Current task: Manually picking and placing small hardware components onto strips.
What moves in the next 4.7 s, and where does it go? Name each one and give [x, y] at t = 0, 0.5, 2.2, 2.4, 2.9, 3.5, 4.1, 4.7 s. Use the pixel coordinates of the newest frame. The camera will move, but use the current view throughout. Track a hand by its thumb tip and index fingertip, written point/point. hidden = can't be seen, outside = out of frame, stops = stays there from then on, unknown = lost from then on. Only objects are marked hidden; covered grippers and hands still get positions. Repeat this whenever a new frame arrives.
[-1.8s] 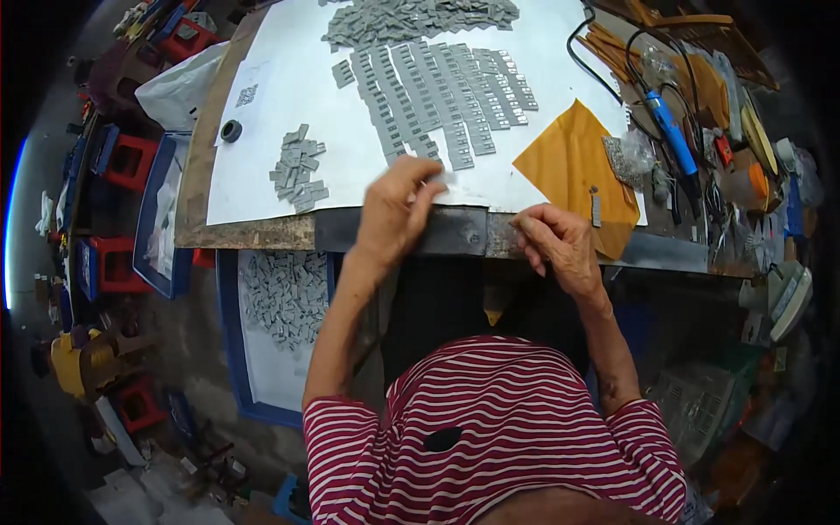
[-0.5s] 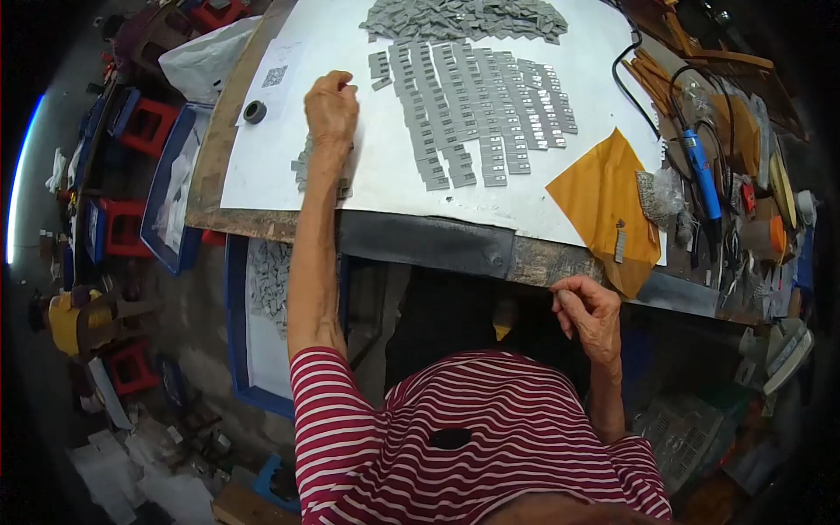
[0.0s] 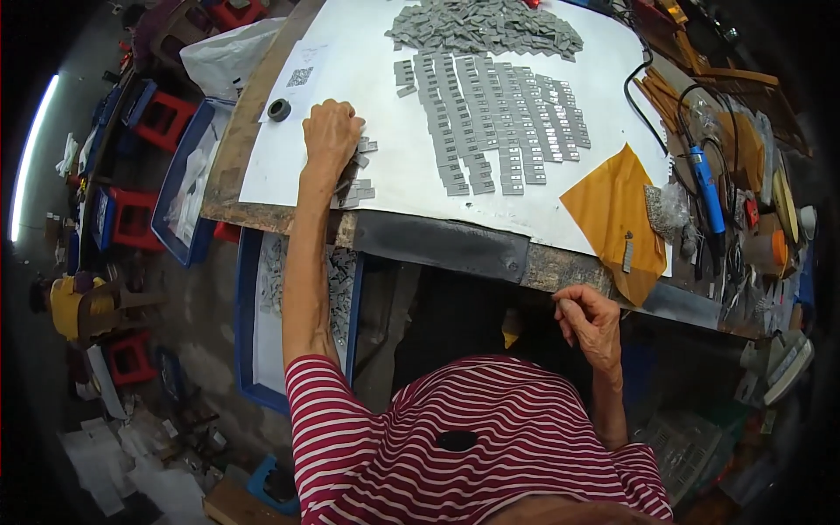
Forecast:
small gray plastic tab: hidden [364, 118] [575, 297] [583, 296] [584, 284] [576, 265] [569, 269] [567, 269]
left hand: [357, 121]/[350, 120] [361, 121]/[356, 118] [569, 292]/[571, 285] [578, 296]/[579, 286] [577, 295]/[582, 274] [571, 273]/[569, 254] [562, 270]/[563, 261] [556, 273]/[559, 264]
right hand: [566, 302]/[556, 299] [563, 308]/[555, 307] [581, 303]/[580, 287] [589, 303]/[586, 289] [598, 292]/[595, 281] [604, 281]/[600, 265] [646, 243]/[646, 238] [635, 232]/[640, 232]

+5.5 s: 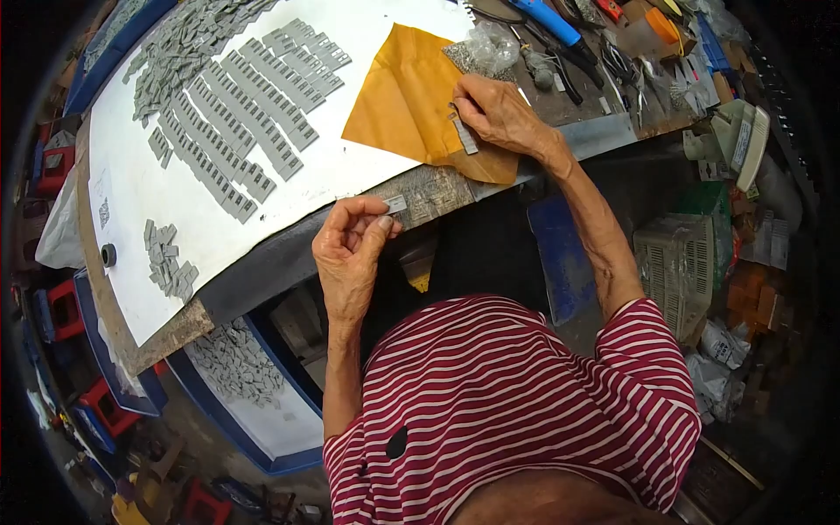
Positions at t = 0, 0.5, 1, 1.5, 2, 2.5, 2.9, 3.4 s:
tiny metal insert: hidden hidden hidden hidden [445, 104] [396, 186] [402, 190] [401, 196]
left hand: [386, 221]/[382, 207] [388, 214]/[383, 202] [387, 215]/[385, 204] [388, 217]/[386, 205] [381, 207]/[375, 190] [384, 204]/[380, 187] [389, 207]/[385, 191] [391, 210]/[387, 195]
right hand: [461, 100]/[467, 95] [463, 93]/[469, 94] [454, 105]/[462, 101] [453, 105]/[460, 97] [450, 104]/[460, 105] [409, 185]/[398, 182] [413, 193]/[407, 185] [410, 197]/[404, 190]

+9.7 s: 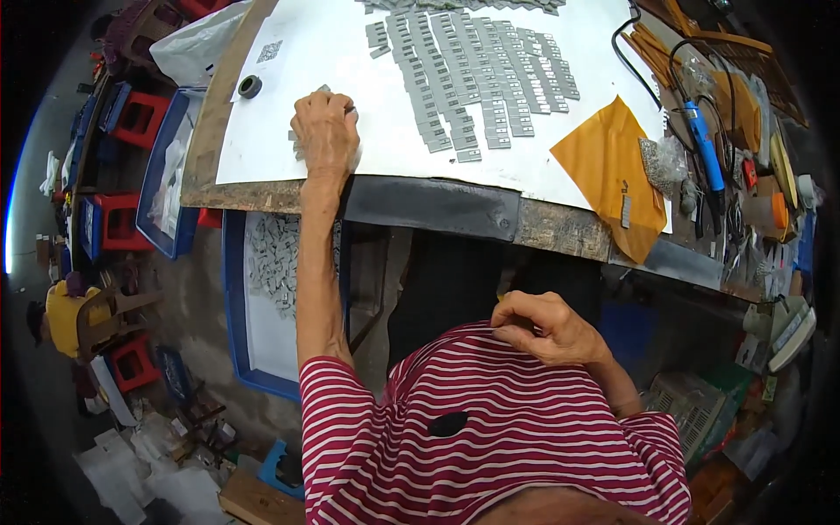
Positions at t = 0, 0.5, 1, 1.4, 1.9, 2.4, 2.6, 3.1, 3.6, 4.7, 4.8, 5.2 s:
small gray plastic tab: [352, 112] [402, 130] [439, 158] [442, 154] [443, 162] [448, 168] [453, 174] [523, 185] [551, 181] [548, 181] [550, 184] [556, 182]
tiny metal insert: hidden hidden hidden hidden hidden hidden hidden [584, 170] [582, 173] [568, 176] stops
left hand: [351, 116]/[349, 106] [402, 133]/[397, 122] [437, 161]/[433, 150] [438, 159]/[434, 148] [441, 166]/[439, 158] [450, 173]/[448, 161] [456, 179]/[454, 166] [526, 191]/[522, 176] [549, 190]/[552, 175] [548, 190]/[550, 176] [550, 189]/[553, 178] [559, 184]/[562, 181]
right hand: [499, 335]/[498, 324] [614, 227]/[612, 226] [638, 188]/[639, 184] [629, 179]/[632, 179] [629, 180]/[634, 180] [634, 179]/[638, 174] [633, 171]/[632, 167] [596, 167]/[589, 170] [592, 174]/[586, 182] [575, 183]/[577, 181] [575, 189]/[576, 186] [579, 193]/[579, 189]

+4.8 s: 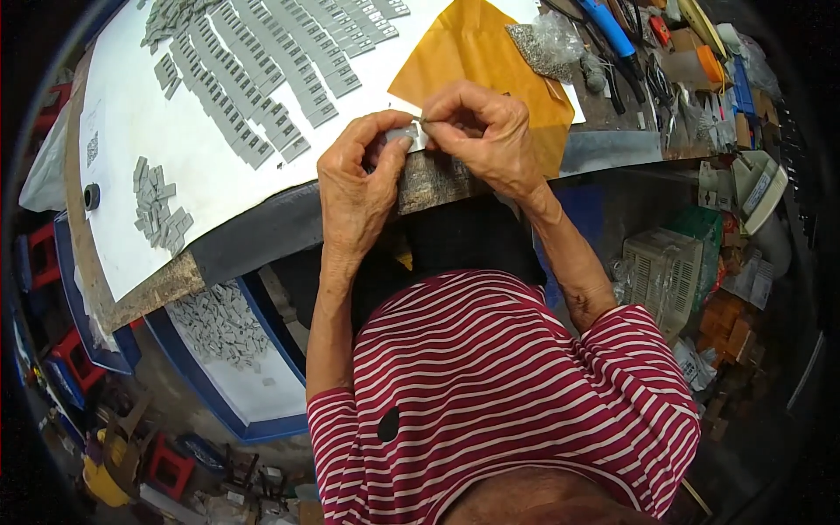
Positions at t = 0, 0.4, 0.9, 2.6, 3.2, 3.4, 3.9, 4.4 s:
small gray plastic tab: [402, 135] [406, 131] [421, 131] [405, 134] [410, 141] [410, 142] stops
left hand: [404, 142]/[403, 125] [410, 133]/[415, 125] [416, 129]/[416, 131] [397, 146]/[396, 131] [400, 145]/[404, 128] [404, 149]/[406, 129] [410, 155]/[411, 137] [407, 157]/[408, 135]
right hand: [434, 128]/[435, 123] [442, 130]/[438, 127] [442, 138]/[442, 132] [436, 120]/[432, 112] [435, 136]/[423, 129] [433, 141]/[424, 125] [431, 146]/[426, 139] [424, 142]/[421, 138]

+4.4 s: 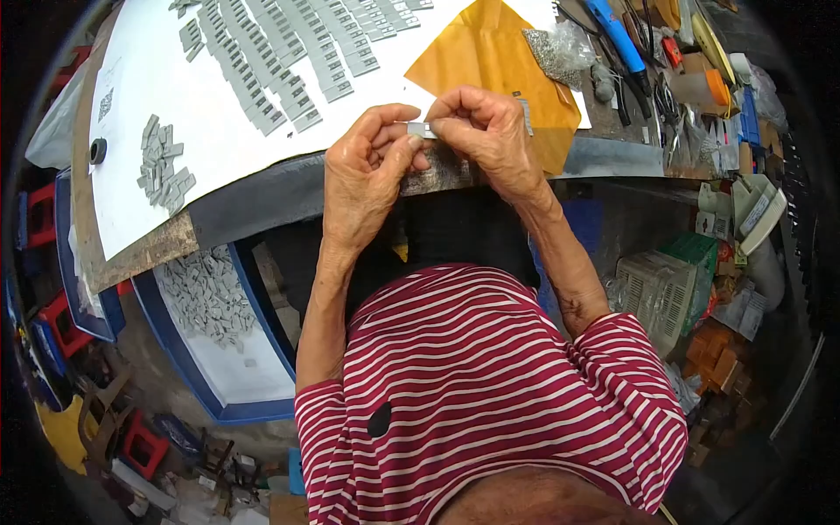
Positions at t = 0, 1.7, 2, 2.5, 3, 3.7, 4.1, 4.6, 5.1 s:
small gray plastic tab: [420, 130] [369, 130] [358, 126] [216, 81] [208, 59] [205, 54] [195, 58] stops
left hand: [417, 138]/[420, 118] [365, 141]/[356, 126] [353, 138]/[344, 125] [221, 85]/[216, 83] [206, 68]/[199, 66] [202, 59]/[200, 57] [166, 90]/[165, 77] [168, 152]/[169, 138] [170, 150]/[168, 136]
right hand: [435, 126]/[432, 123] [385, 113]/[377, 114] [376, 106]/[368, 107] [425, 115]/[417, 110] [430, 123]/[423, 117] [432, 120]/[424, 117] [431, 118]/[422, 114] [434, 135]/[429, 126] [494, 136]/[489, 124]

